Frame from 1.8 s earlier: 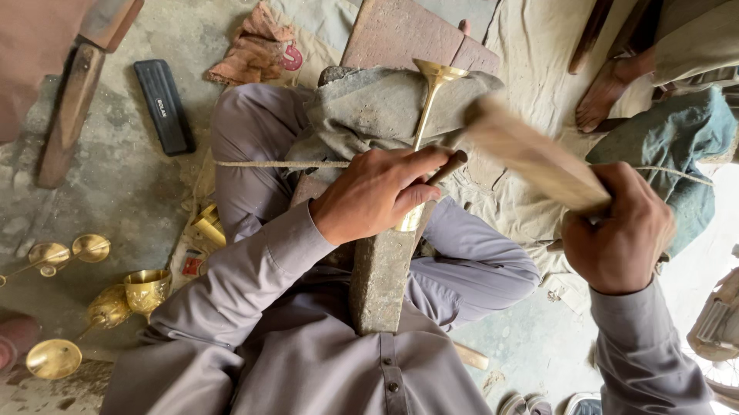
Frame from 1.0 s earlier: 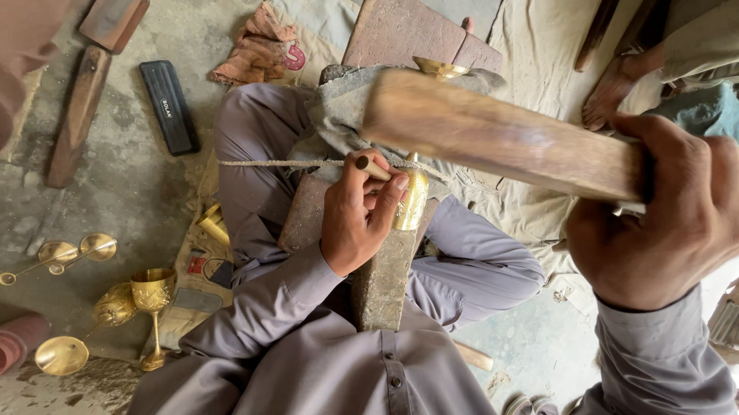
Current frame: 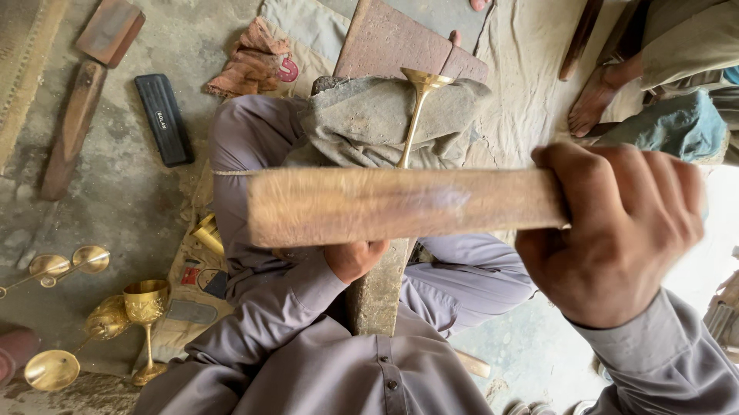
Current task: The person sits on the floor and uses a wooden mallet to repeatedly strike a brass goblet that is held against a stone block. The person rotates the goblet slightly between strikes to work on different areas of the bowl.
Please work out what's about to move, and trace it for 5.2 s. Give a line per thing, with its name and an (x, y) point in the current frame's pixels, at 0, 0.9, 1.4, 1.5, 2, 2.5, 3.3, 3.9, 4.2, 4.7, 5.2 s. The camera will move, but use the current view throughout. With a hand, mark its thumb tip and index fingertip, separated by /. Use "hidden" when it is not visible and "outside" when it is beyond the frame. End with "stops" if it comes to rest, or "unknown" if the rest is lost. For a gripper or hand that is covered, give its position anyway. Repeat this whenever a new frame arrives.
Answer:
wooden mallet stick: (473, 201) (496, 164) (459, 155) (466, 160) (569, 114) (524, 114) (566, 170) (543, 232) (575, 199) (520, 143) (495, 121)
small metal chisel: hidden (354, 155) (373, 144) (382, 146) (399, 150) (409, 157) (449, 166) (459, 189) (449, 164) (426, 161) (394, 150)
engraved brass goblet: (406, 154) (406, 154) (423, 153) (421, 155) (421, 147) stops
left hand: (389, 213)/(386, 194) (377, 168)/(357, 144) (396, 160)/(378, 137) (403, 160)/(386, 137) (421, 168)/(397, 157) (428, 176)/(405, 163) (448, 192)/(446, 166) (447, 183)/(480, 179) (446, 189)/(453, 156) (431, 183)/(421, 158) (419, 170)/(397, 156)
right hand: (537, 179)/(555, 166) (440, 218)/(474, 199) (407, 220)/(427, 184) (414, 221)/(429, 188) (542, 188)/(581, 145) (573, 134)/(572, 112) (581, 206)/(586, 176) (550, 240)/(561, 236) (561, 236)/(583, 216) (559, 176)/(560, 157) (571, 141)/(570, 124)

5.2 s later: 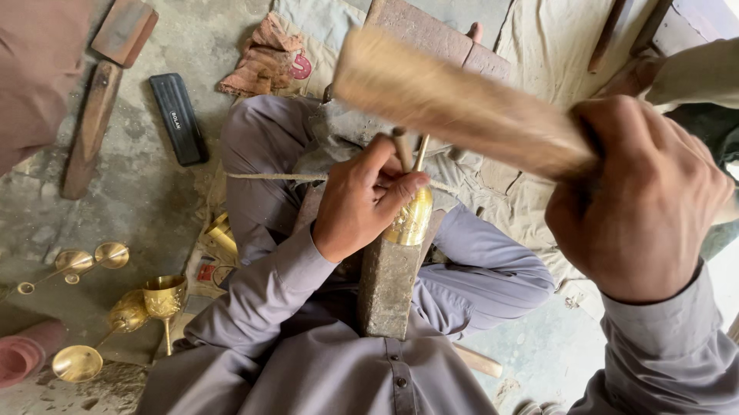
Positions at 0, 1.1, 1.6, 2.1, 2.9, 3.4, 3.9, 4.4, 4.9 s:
wooden mallet stick: (514, 129) (544, 153) (568, 146) (556, 162) (536, 202) (513, 224) (548, 218) (551, 176) (554, 149)
small metal chisel: (405, 158) (412, 172) (424, 166) (432, 170) (462, 186) (456, 197) (430, 149) (442, 172) (452, 174)
left hand: (431, 180)/(409, 164) (431, 184)/(411, 180) (441, 179)/(418, 173) (450, 188)/(429, 172) (460, 207)/(467, 174) (443, 199)/(464, 184) (448, 172)/(426, 152) (453, 193)/(432, 170) (453, 199)/(455, 159)
right hand: (597, 153)/(597, 134) (585, 135)/(586, 130) (639, 176)/(635, 155) (594, 175)/(590, 159) (537, 249)/(553, 228) (504, 258)/(525, 242) (500, 253)/(519, 244) (529, 222)/(553, 205) (548, 213)/(549, 190)

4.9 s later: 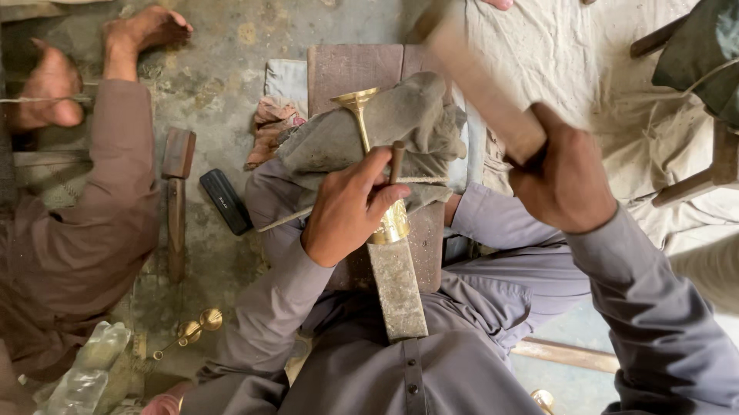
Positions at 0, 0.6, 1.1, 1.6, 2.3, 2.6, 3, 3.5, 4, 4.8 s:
wooden mallet stick: (499, 101) (504, 213) (545, 204) (516, 212) (465, 131) (458, 136) (491, 103) (482, 150) (524, 179) (468, 253)
small metal chisel: (395, 171) (440, 194) (423, 179) (434, 196) (372, 171) (369, 176) (391, 176) (356, 159) (390, 160) (396, 147)
left hand: (407, 191)/(392, 158) (425, 202)/(448, 184) (427, 203)/(436, 160) (414, 198)/(437, 181) (393, 188)/(368, 175) (387, 184)/(365, 174) (403, 194)/(391, 159) (380, 171)/(355, 169) (407, 169)/(390, 157) (420, 158)/(400, 138)
right hand: (530, 163)/(517, 140) (506, 247)/(518, 236) (501, 247)/(529, 229) (521, 238)/(541, 217) (520, 129)/(522, 123) (521, 132)/(522, 118) (561, 131)/(559, 114) (550, 164)/(557, 131) (491, 212)/(525, 204) (494, 343)/(490, 344)

